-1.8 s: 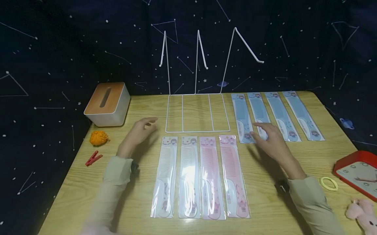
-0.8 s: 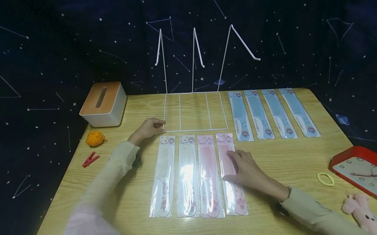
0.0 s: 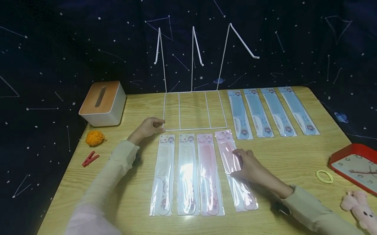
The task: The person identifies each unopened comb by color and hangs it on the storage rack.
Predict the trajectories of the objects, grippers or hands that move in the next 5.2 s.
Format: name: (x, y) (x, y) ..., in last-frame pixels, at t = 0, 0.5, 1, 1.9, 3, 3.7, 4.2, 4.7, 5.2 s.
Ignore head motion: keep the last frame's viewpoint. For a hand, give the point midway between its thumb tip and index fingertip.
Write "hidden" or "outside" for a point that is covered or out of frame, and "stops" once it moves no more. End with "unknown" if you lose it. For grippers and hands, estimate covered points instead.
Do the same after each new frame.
pink packaged comb: (236, 169) (232, 140) (186, 108) (168, 82) (162, 68) stops
pink packaged comb: (209, 173) (209, 173) (209, 173) (209, 173) (209, 173) (209, 173) (212, 173) (220, 172) (216, 146)
right hand: (236, 163) (234, 138) (193, 110) (176, 84) (195, 97) (210, 153) (206, 163) (219, 158) (219, 137)

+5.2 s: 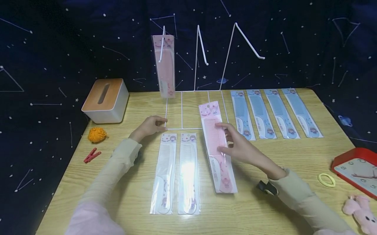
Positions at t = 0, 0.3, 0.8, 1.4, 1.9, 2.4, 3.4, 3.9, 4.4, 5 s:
pink packaged comb: (217, 146) (202, 123) (186, 101) (176, 85) (168, 74) (166, 69) stops
white packaged comb: (188, 172) (188, 172) (188, 172) (188, 172) (188, 172) (188, 172) (188, 172) (194, 172) (204, 169) (208, 141)
right hand: (221, 137) (207, 117) (189, 95) (180, 81) (174, 74) (180, 80) (191, 156) (190, 163) (202, 161) (213, 139)

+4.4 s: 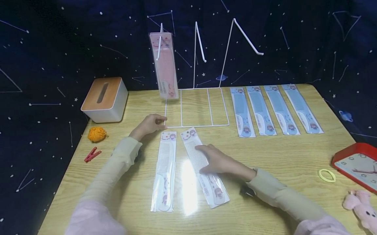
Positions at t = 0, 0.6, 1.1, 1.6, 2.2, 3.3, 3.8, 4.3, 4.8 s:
white packaged comb: (204, 166) (207, 139) (212, 109) (203, 89) (197, 68) stops
white packaged comb: (165, 170) (165, 170) (165, 170) (165, 170) (165, 170) (165, 170) (165, 170) (168, 173) (189, 170)
right hand: (202, 158) (212, 136) (219, 108) (211, 88) (204, 76) (184, 146) (171, 154) (170, 159) (179, 166)

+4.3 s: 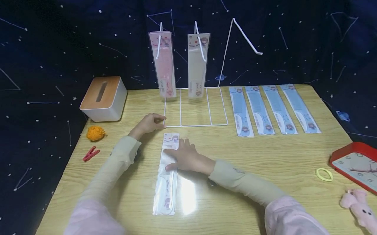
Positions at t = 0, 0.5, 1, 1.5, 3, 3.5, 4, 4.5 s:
white packaged comb: (167, 172) (187, 170) (198, 171) (204, 149) (198, 85) (196, 74) (197, 71) (197, 71)
right hand: (169, 158) (178, 165) (194, 162) (206, 140) (207, 82) (204, 78) (214, 86) (250, 91)

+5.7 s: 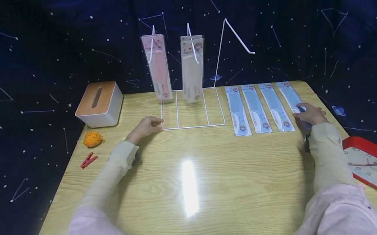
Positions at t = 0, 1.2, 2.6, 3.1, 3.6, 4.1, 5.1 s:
blue packaged comb: (296, 105) (287, 90) (249, 92) (231, 70) (229, 66) (224, 62) (224, 62)
right hand: (300, 110) (293, 95) (257, 106) (237, 82) (233, 83) (249, 88) (277, 109)

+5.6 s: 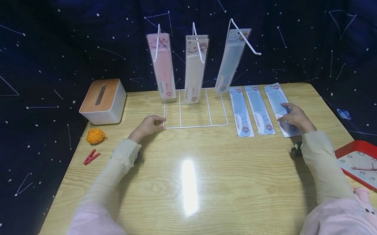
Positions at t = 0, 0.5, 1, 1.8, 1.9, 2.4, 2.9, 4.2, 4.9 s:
blue packaged comb: (283, 110) (285, 99) (279, 90) (260, 99) (256, 95) (239, 77) (234, 68) (233, 65) (233, 65)
blue packaged comb: (260, 110) (260, 110) (260, 110) (260, 110) (260, 110) (260, 110) (260, 110) (259, 110) (265, 115)
right hand: (285, 111) (287, 103) (281, 105) (263, 112) (260, 109) (244, 87) (238, 82) (258, 110) (264, 115)

